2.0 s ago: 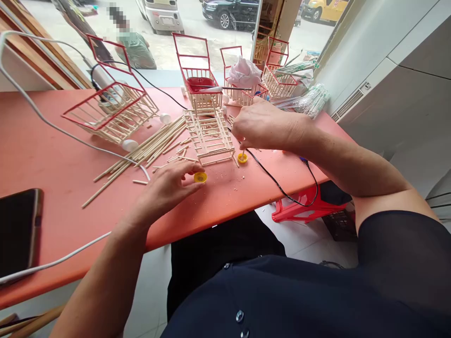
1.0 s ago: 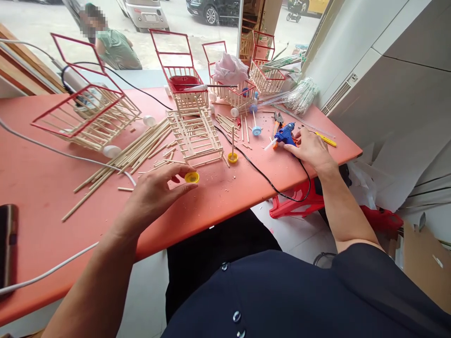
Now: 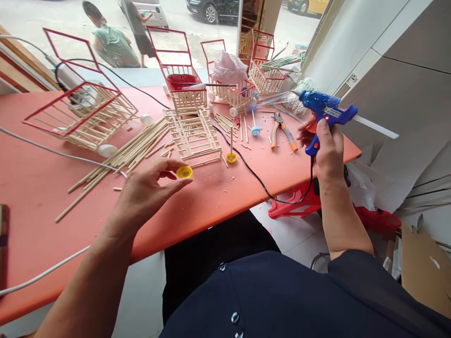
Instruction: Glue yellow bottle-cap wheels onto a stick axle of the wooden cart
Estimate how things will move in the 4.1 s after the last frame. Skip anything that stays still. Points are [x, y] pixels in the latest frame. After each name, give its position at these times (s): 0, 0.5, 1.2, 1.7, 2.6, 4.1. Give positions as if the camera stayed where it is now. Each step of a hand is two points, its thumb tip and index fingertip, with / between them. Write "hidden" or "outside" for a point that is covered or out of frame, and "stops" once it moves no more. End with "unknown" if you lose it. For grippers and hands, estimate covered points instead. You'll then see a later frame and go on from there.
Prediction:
blue hot glue gun: [324, 109] [227, 160] [219, 164] [218, 165] [219, 166] [222, 168]
right hand: [322, 117]/[306, 125] [225, 173]/[229, 181] [214, 176]/[231, 185] [213, 178]/[221, 181] [213, 178]/[217, 179] [217, 180]/[216, 175]

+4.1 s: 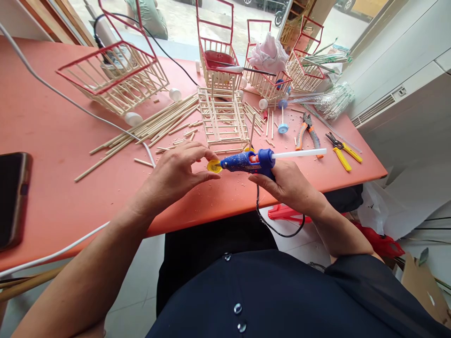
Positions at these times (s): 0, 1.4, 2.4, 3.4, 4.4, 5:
right hand: [244, 175]/[241, 169] [243, 176]/[244, 174] [243, 180]/[240, 173] [243, 178]/[246, 175] [243, 178]/[248, 176] [252, 173]/[262, 182]

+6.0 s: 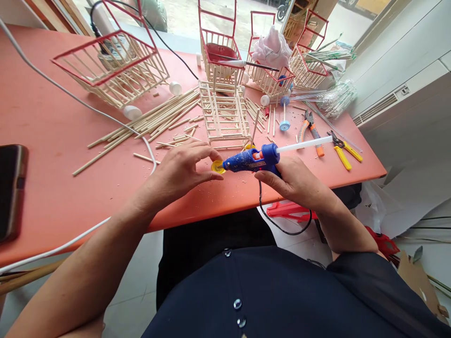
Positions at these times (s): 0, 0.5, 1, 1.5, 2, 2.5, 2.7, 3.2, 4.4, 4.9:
blue hot glue gun: [253, 160] [253, 160] [254, 158] [254, 158] [253, 158] [253, 162] [252, 161] [254, 164] stops
right hand: [250, 173]/[255, 176] [249, 172]/[257, 177] [253, 170]/[260, 180] [250, 172]/[256, 176] [250, 170]/[252, 174] [250, 173]/[250, 174] [249, 174]/[251, 174] [251, 177]/[254, 175] [258, 183]/[265, 183] [256, 182]/[261, 180]

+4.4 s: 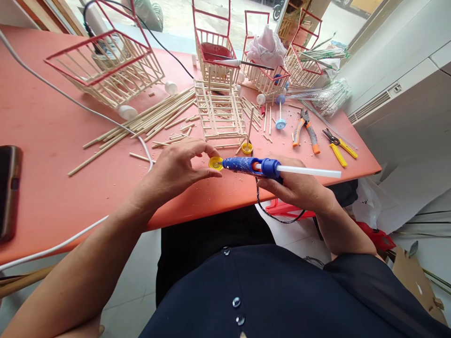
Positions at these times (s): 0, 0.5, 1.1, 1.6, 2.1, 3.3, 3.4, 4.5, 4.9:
yellow bottle cap: [216, 163] [214, 160] [207, 150] [204, 143] [191, 133] [195, 140] [196, 141] stops
blue hot glue gun: [252, 166] [250, 164] [254, 169] [243, 168] [350, 124] [311, 135] stops
wooden stick axle with yellow cap wheel: [249, 138] [249, 138] [249, 138] [249, 138] [249, 138] [249, 138] [249, 138] [254, 130] [262, 131]
left hand: [226, 169]/[215, 161] [223, 164]/[212, 157] [220, 153]/[207, 147] [216, 151]/[205, 140] [211, 142]/[192, 126] [211, 148]/[196, 131] [211, 148]/[197, 131] [211, 147]/[198, 134] [211, 149]/[199, 137]
right hand: [253, 180]/[261, 180] [251, 179]/[257, 177] [256, 176]/[252, 164] [241, 189]/[244, 165] [315, 156]/[333, 129] [306, 142]/[320, 134] [305, 142]/[319, 135] [247, 134]/[250, 125] [245, 139]/[246, 129]

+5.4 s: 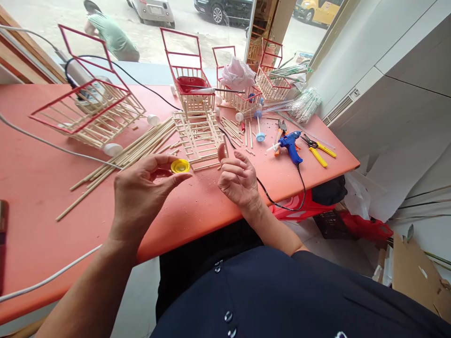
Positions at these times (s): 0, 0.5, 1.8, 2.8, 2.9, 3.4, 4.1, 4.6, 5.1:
yellow bottle cap: [180, 167] [181, 166] [187, 168] [190, 171] stops
wooden stick axle with yellow cap wheel: [226, 148] [236, 147] [213, 128] [206, 134] [205, 135] [204, 137] [202, 137] stops
left hand: [191, 171]/[180, 162] [190, 172]/[180, 162] [195, 172]/[188, 164] [196, 174]/[189, 167] stops
right hand: [231, 154]/[227, 143] [233, 151]/[235, 141] [193, 149]/[190, 159] [189, 156]/[188, 168] [189, 156]/[188, 168] [188, 157]/[186, 167] [188, 158]/[185, 165] [188, 158]/[186, 165] [188, 158]/[190, 168]

